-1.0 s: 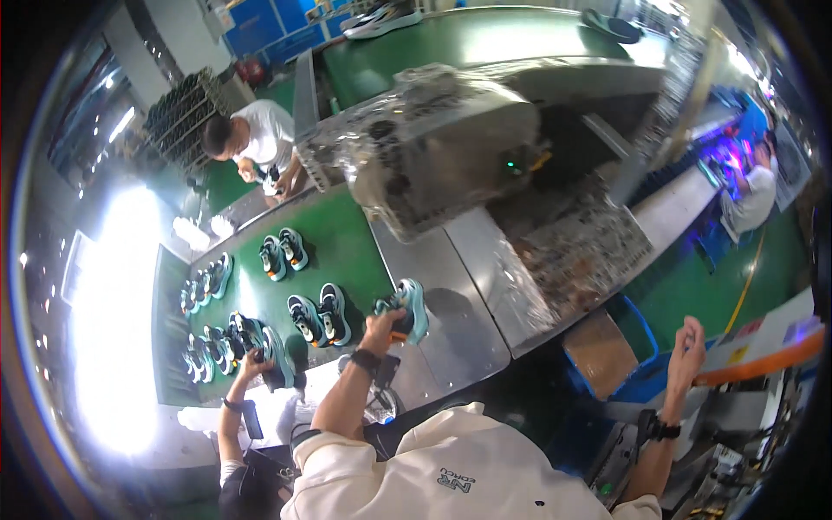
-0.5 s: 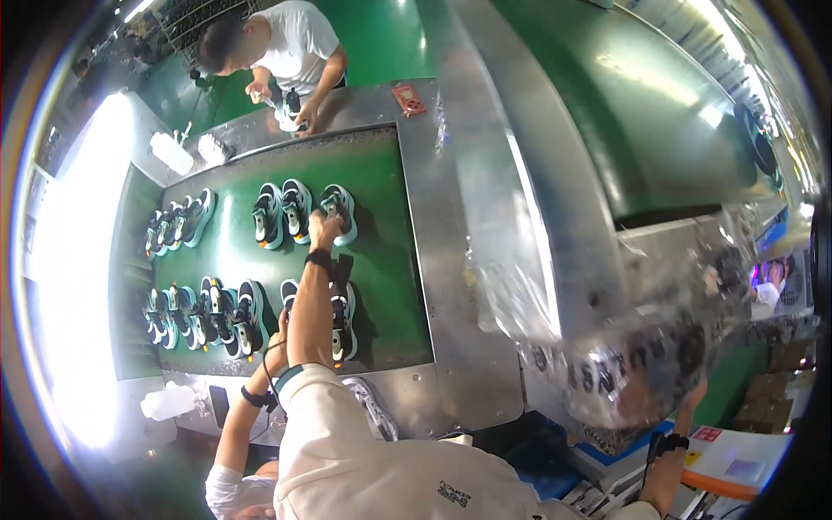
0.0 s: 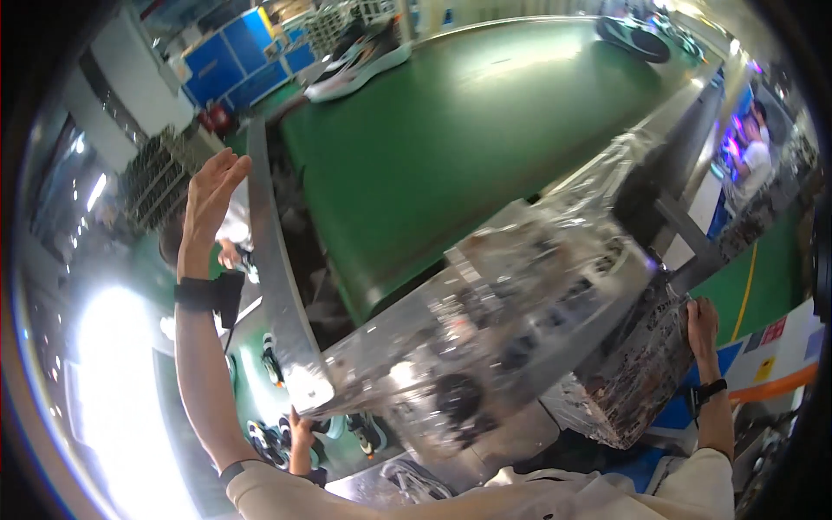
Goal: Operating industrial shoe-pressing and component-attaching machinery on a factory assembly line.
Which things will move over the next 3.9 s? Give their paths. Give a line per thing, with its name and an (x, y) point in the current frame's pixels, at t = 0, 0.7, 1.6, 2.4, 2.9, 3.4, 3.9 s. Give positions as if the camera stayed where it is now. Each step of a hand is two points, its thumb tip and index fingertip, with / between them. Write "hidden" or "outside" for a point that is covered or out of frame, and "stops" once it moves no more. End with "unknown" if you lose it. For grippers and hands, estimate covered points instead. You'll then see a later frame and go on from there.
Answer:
black and mint sneaker: (358, 65) (337, 61) (724, 334) (639, 352) (639, 338) (638, 331) (707, 440)
left hand: (238, 166)/(224, 156) (314, 97)/(283, 69) (652, 380)/(703, 302) (612, 372)/(611, 322) (621, 369)/(607, 322) (616, 367)/(598, 323) (694, 477)/(700, 442)
right hand: (690, 300)/(692, 304) (674, 308)/(679, 307) (741, 368)/(749, 292) (652, 373)/(656, 326) (658, 365)/(668, 323) (652, 356)/(668, 314) (704, 485)/(727, 454)

